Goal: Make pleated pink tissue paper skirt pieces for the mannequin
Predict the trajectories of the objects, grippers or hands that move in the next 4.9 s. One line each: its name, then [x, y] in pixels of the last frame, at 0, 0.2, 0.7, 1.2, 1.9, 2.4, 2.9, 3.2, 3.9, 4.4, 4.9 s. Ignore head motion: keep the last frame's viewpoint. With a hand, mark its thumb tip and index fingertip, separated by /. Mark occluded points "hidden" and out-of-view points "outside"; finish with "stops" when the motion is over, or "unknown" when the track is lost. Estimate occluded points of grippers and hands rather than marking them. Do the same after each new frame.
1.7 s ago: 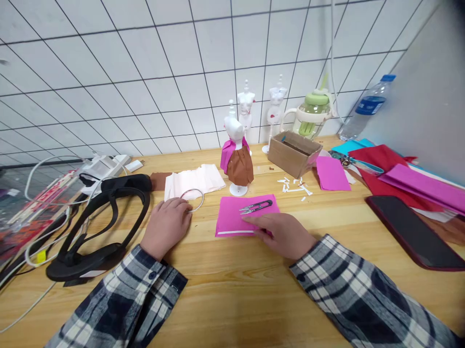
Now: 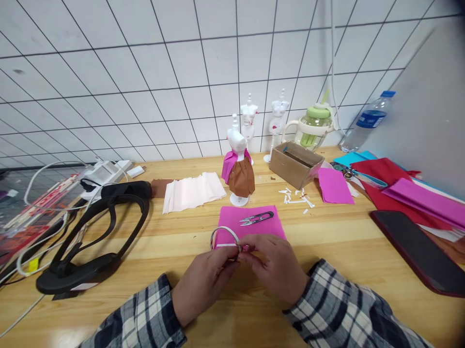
thin roll of white tape: [225, 243] [228, 242] [235, 244] [219, 239] [222, 242] [211, 246] [166, 207] [196, 210] stops
short strip of white tape: hidden hidden hidden hidden hidden [237, 250] [248, 229] [247, 237] [243, 245] [241, 253] [247, 261]
left hand: [233, 263]/[241, 258] [233, 263]/[243, 257] [235, 261]/[241, 259] [220, 243]/[218, 258] [226, 254]/[233, 254] [213, 249]/[207, 269] [177, 215]/[177, 218] [203, 225]/[207, 211] [225, 248]/[230, 245] [230, 262]/[237, 265] [234, 262]/[239, 264]
right hand: [242, 253]/[240, 248] [244, 255]/[244, 252] [252, 240]/[254, 243] [255, 243]/[259, 246] [256, 240]/[261, 244] [251, 248]/[251, 254] [263, 234]/[264, 240] [259, 234]/[263, 242] [253, 247]/[257, 252] [251, 267]/[245, 257] [249, 259]/[242, 259]

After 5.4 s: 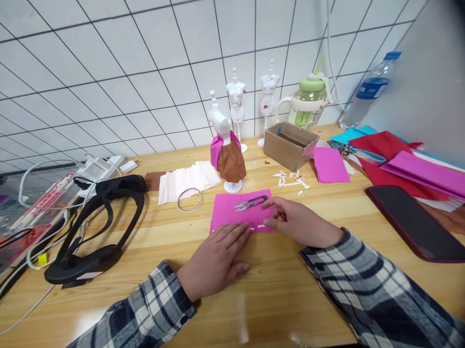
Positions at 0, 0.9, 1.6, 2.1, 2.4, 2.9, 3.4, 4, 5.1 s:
left hand: [246, 265]/[253, 232] [252, 270]/[255, 232] [259, 262]/[262, 230] [256, 258]/[261, 231] [255, 258]/[260, 231] [255, 258]/[261, 231] [256, 265]/[262, 230] [250, 269]/[254, 231] [255, 275]/[255, 231]
right hand: [268, 219]/[263, 209] [267, 222]/[268, 219] [267, 222]/[269, 221] [275, 222]/[273, 220] [276, 222]/[277, 219] [284, 222]/[289, 215] [270, 220]/[280, 210] [268, 201]/[264, 194] [255, 205]/[255, 203]

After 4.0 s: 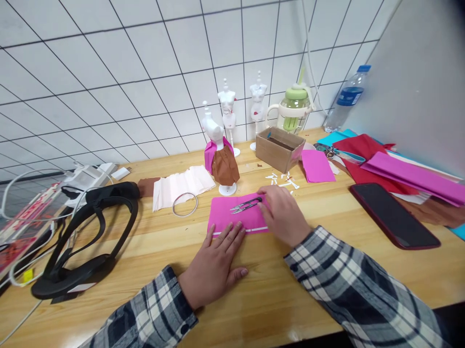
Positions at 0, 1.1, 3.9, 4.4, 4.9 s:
black thread snips: [247, 205] [244, 207] [273, 187] stops
right hand: [261, 203]/[257, 196] [249, 208]/[249, 205] [246, 233]/[239, 227] [246, 233]/[238, 225] [243, 222]/[244, 223]

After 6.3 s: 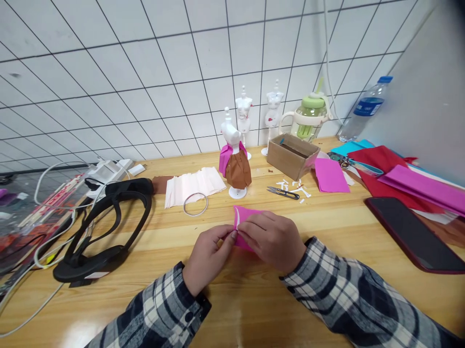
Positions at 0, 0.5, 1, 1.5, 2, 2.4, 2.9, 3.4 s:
magenta tissue paper sheet: [247, 226] [246, 229] [240, 231] [239, 231] [243, 231] [243, 232] [239, 236] [239, 231]
left hand: [237, 233]/[245, 234] [237, 235]/[245, 235] [232, 232]/[235, 240] [231, 233]/[239, 235] stops
right hand: [242, 231]/[241, 231] [243, 231]/[242, 233] [239, 233]/[234, 234] [239, 234]/[232, 234] [240, 232]/[237, 233] [241, 231]/[237, 234] [239, 238]/[231, 235] [239, 237]/[232, 234]

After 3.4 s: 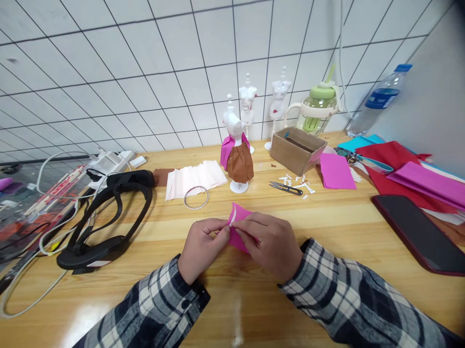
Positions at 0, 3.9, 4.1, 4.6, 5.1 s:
magenta tissue paper sheet: [239, 226] [219, 239] [234, 246] stops
left hand: [230, 229]/[239, 231] [209, 218]/[213, 220] [210, 226]/[214, 226] [219, 228]/[219, 226] [215, 224]/[216, 226]
right hand: [239, 232]/[232, 229] [246, 223]/[243, 209] [256, 226]/[251, 214] [264, 219]/[258, 215] [265, 219]/[263, 217]

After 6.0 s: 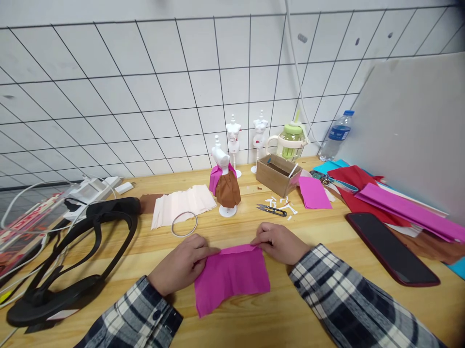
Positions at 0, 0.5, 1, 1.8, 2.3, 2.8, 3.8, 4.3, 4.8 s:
magenta tissue paper sheet: [232, 275] [235, 273] [233, 275] [225, 277] [234, 274] [232, 278] [233, 280] [234, 288] [236, 288]
left hand: [204, 256]/[222, 254] [202, 266]/[225, 258] [210, 266]/[225, 258] [210, 267]/[224, 257] [212, 264]/[224, 257] [209, 253]/[216, 247] [219, 251]/[218, 254] [217, 254]/[217, 259] [217, 258]/[221, 261]
right hand: [259, 245]/[249, 246] [268, 238]/[253, 231] [248, 270]/[245, 236] [234, 285]/[229, 249] [253, 255]/[250, 241] [234, 257]/[233, 250] [224, 247]/[226, 250] [224, 257]/[223, 260] [223, 254]/[222, 255]

